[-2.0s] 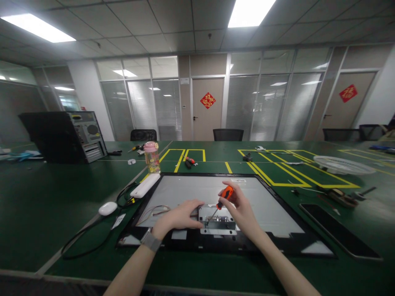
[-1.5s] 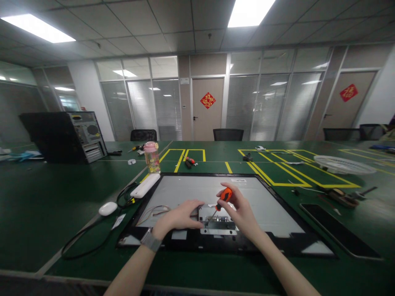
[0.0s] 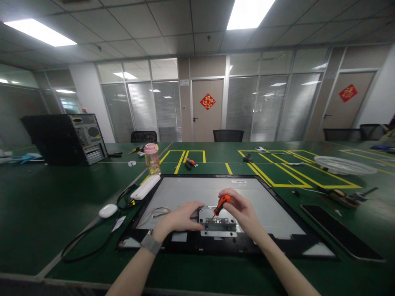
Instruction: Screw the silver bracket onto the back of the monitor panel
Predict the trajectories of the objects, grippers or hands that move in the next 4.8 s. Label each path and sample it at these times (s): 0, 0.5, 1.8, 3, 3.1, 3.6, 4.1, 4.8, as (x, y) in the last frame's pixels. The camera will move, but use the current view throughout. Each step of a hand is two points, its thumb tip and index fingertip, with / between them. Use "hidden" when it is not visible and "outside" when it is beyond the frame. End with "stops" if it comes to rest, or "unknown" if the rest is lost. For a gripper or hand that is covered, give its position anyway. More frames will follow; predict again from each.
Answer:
right hand: (223, 204)/(220, 196) (227, 203)/(223, 198) (232, 194)/(223, 190) (229, 198)/(224, 193) (229, 199)/(223, 193) (229, 199)/(224, 193) (229, 198)/(223, 194) (225, 200)/(218, 191)

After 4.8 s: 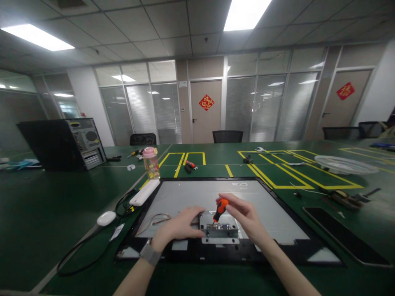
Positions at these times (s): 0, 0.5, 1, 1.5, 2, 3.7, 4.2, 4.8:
orange and black screwdriver: (218, 213) (219, 211) (222, 212) (221, 210) (222, 209) (222, 207) (224, 207) (223, 210)
left hand: (204, 237)/(208, 210) (204, 237)/(207, 211) (204, 236)/(208, 210) (205, 235)/(207, 210) (205, 236)/(207, 209) (200, 228)/(202, 209) (201, 233)/(204, 208) (202, 234)/(206, 209)

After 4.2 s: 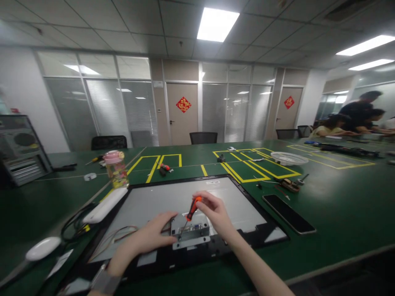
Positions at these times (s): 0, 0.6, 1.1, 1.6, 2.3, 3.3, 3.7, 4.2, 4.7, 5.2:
orange and black screwdriver: (193, 210) (189, 214) (188, 217) (189, 216) (188, 217) (186, 213) (187, 212) (189, 212) (191, 211) (202, 198)
right hand: (195, 204)/(192, 199) (195, 204)/(190, 198) (197, 205)/(191, 204) (198, 205)/(193, 200) (197, 205)/(191, 199) (192, 213)/(189, 197) (190, 215)/(190, 196) (192, 213)/(191, 192) (193, 214)/(191, 194) (202, 199)/(207, 192)

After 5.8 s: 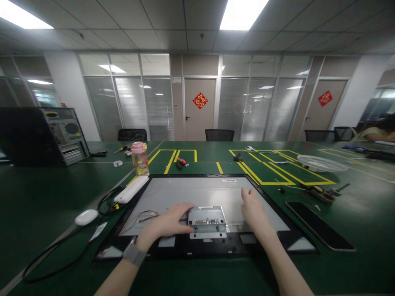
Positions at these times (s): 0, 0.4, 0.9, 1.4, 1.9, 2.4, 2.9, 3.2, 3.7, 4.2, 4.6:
orange and black screwdriver: (234, 194) (238, 194) (246, 206) stops
left hand: (191, 233)/(194, 206) (191, 232)/(194, 206) (191, 233)/(196, 208) (191, 225)/(197, 203) (191, 221)/(198, 203) (191, 232)/(198, 206) (192, 233)/(199, 210) (191, 233)/(199, 210) (195, 229)/(203, 217) (195, 228)/(203, 222) (195, 228)/(203, 223)
right hand: (251, 204)/(241, 198) (238, 204)/(234, 202) (228, 230)/(215, 206) (225, 220)/(215, 203) (223, 221)/(213, 202) (227, 227)/(215, 201) (228, 228)/(216, 207) (227, 229)/(216, 206) (221, 226)/(212, 205) (221, 228)/(207, 210) (220, 227)/(208, 211)

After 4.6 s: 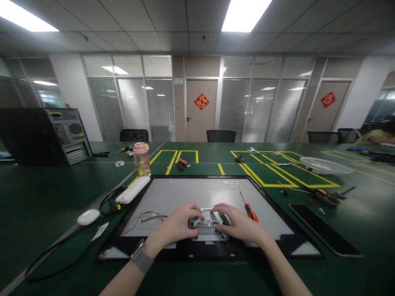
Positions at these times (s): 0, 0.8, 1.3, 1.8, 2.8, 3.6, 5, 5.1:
orange and black screwdriver: (249, 210) (249, 210) (249, 210) (247, 206) (191, 188) (193, 203) (194, 206) (197, 207)
left hand: (197, 229)/(205, 224) (198, 228)/(205, 224) (201, 226)/(206, 224) (202, 224)/(205, 224) (185, 183)/(186, 182) (194, 196)/(194, 196) (199, 201)/(200, 200) (202, 202)/(202, 202)
right hand: (221, 229)/(210, 212) (222, 230)/(209, 212) (222, 230)/(209, 213) (246, 206)/(249, 206) (222, 224)/(220, 230) (220, 229)/(217, 232) (223, 231)/(221, 234) (224, 231)/(221, 234)

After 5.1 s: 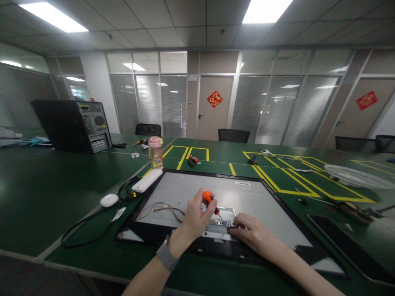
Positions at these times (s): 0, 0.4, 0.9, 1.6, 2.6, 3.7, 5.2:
orange and black screwdriver: (212, 203) (218, 207) (226, 204) (232, 203) (227, 202) stops
left hand: (213, 200)/(214, 199) (220, 204)/(219, 206) (229, 202)/(228, 190) (231, 196)/(234, 189) (224, 192)/(227, 187) (224, 194)/(228, 187) (221, 194)/(229, 187)
right hand: (234, 231)/(230, 234) (234, 230)/(231, 234) (242, 205)/(237, 201) (239, 201)/(237, 192) (238, 230)/(225, 207) unknown

